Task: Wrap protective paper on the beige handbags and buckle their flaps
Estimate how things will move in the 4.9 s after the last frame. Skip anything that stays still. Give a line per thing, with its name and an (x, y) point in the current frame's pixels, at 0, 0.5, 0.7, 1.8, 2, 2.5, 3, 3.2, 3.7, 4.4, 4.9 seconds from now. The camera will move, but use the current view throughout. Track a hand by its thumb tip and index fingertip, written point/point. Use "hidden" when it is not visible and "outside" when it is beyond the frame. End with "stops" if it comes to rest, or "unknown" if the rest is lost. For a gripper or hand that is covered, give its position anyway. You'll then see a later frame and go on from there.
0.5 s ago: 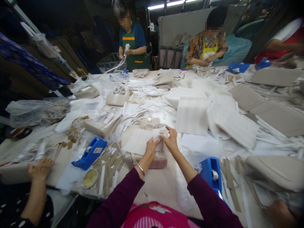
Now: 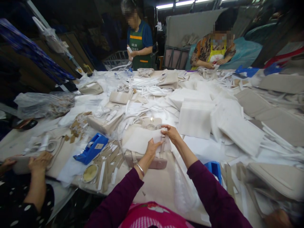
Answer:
beige handbag with buckled straps: (144, 146) (144, 146) (145, 146) (145, 146) (145, 145) (146, 144) (146, 145) (145, 145) (143, 144) (143, 142) (144, 138)
left hand: (163, 142)/(161, 135) (160, 141)/(159, 137) (162, 140)/(161, 137) (162, 139)/(160, 136) (163, 139)/(160, 134) (163, 141)/(161, 138) (164, 142)/(161, 138) (164, 142)/(162, 140) (159, 144)/(159, 143) (159, 142)/(158, 139) (162, 135)/(158, 135)
right hand: (161, 132)/(161, 127) (165, 141)/(165, 138) (167, 140)/(167, 139) (168, 138)/(165, 137) (165, 136)/(165, 136) (162, 134)/(161, 134) (164, 134)/(165, 135) (165, 137)/(163, 133) (162, 137)/(159, 137) (163, 136)/(162, 136) (162, 133)/(160, 133)

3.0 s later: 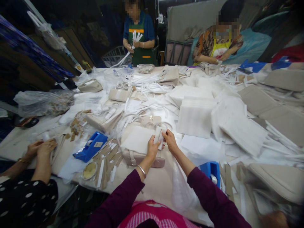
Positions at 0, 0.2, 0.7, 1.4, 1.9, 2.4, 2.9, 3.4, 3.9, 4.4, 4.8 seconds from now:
beige handbag with buckled straps: (143, 144) (142, 144) (140, 143) (141, 141) (142, 137) (141, 133) (141, 134) (140, 137) (141, 139) (137, 141) (138, 141)
small white protective paper: (159, 136) (159, 136) (156, 139) (158, 138) (158, 134) (158, 130) (159, 130) (156, 133) (156, 133) (155, 140) (159, 135)
left hand: (161, 141)/(159, 137) (162, 142)/(160, 139) (157, 143)/(156, 142) (157, 141)/(156, 138) (160, 135)/(156, 134) (157, 135)/(158, 133) (156, 137)/(159, 132) (157, 135)/(154, 133) (159, 133)/(159, 135) (159, 134)/(158, 136) (161, 136)/(160, 135)
right hand: (162, 133)/(163, 134) (163, 136)/(161, 132) (160, 136)/(157, 136) (161, 135)/(160, 135) (160, 132)/(158, 132) (160, 130)/(156, 128) (161, 127)/(157, 128) (158, 131)/(157, 129) (158, 132)/(156, 129) (183, 148)/(181, 143) (225, 200)/(224, 194)

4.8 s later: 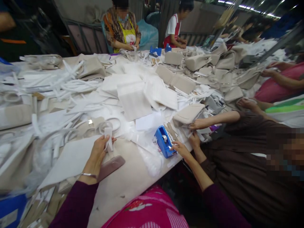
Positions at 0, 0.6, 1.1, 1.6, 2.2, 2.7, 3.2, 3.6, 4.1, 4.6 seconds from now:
small white protective paper: (108, 137) (110, 136) (108, 138) (109, 136) (109, 135) (103, 134) (100, 141) (98, 140) (95, 141) (94, 141)
left hand: (110, 137)/(110, 137) (113, 136)/(113, 137) (112, 138)/(105, 130) (111, 138)/(111, 132) (108, 137)/(108, 132) (104, 137)/(104, 132) (99, 139)/(104, 139) (99, 139)/(100, 139) (98, 138)/(98, 140) (97, 139)/(97, 140)
right hand: (173, 147)/(172, 144) (178, 160)/(179, 163) (116, 139)/(117, 142) (113, 135)/(115, 138) (114, 135)/(112, 129) (109, 134)/(108, 129) (104, 148)/(109, 146) (105, 147)/(110, 143) (106, 147)/(106, 149) (108, 147)/(108, 149)

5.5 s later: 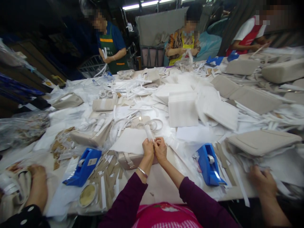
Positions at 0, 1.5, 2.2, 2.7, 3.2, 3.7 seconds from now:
small white protective paper: (149, 132) (155, 136) (151, 138) (155, 137) (153, 136) (152, 135)
left hand: (153, 139)/(153, 140) (155, 140)/(152, 138) (155, 142)/(153, 137) (154, 140)/(152, 137) (153, 141)/(151, 137) (153, 140)/(146, 134)

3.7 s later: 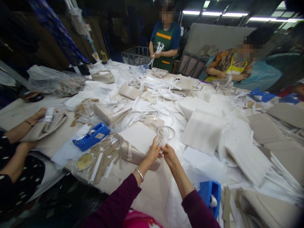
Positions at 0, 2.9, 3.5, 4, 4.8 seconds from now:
small white protective paper: hidden (146, 92) (145, 102) (135, 134) (133, 132)
right hand: (161, 147)/(160, 144) (146, 96)/(146, 94) (144, 107)/(146, 105) (137, 138)/(138, 134) (134, 137)/(134, 135)

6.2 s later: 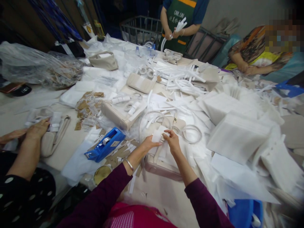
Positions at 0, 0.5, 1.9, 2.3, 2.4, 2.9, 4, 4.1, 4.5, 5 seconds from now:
small white protective paper: (158, 135) (159, 136) (157, 136) (157, 139) (157, 139) (161, 138) (164, 140) (164, 140) (162, 137) (161, 137)
right hand: (164, 134)/(165, 132) (163, 137)/(163, 132) (162, 135)/(162, 134) (163, 134)/(161, 135) (163, 138)/(162, 139) (167, 141)/(169, 142) (172, 141)/(169, 139) (170, 142)/(168, 140) (162, 138)/(161, 139) (164, 138)/(164, 139)

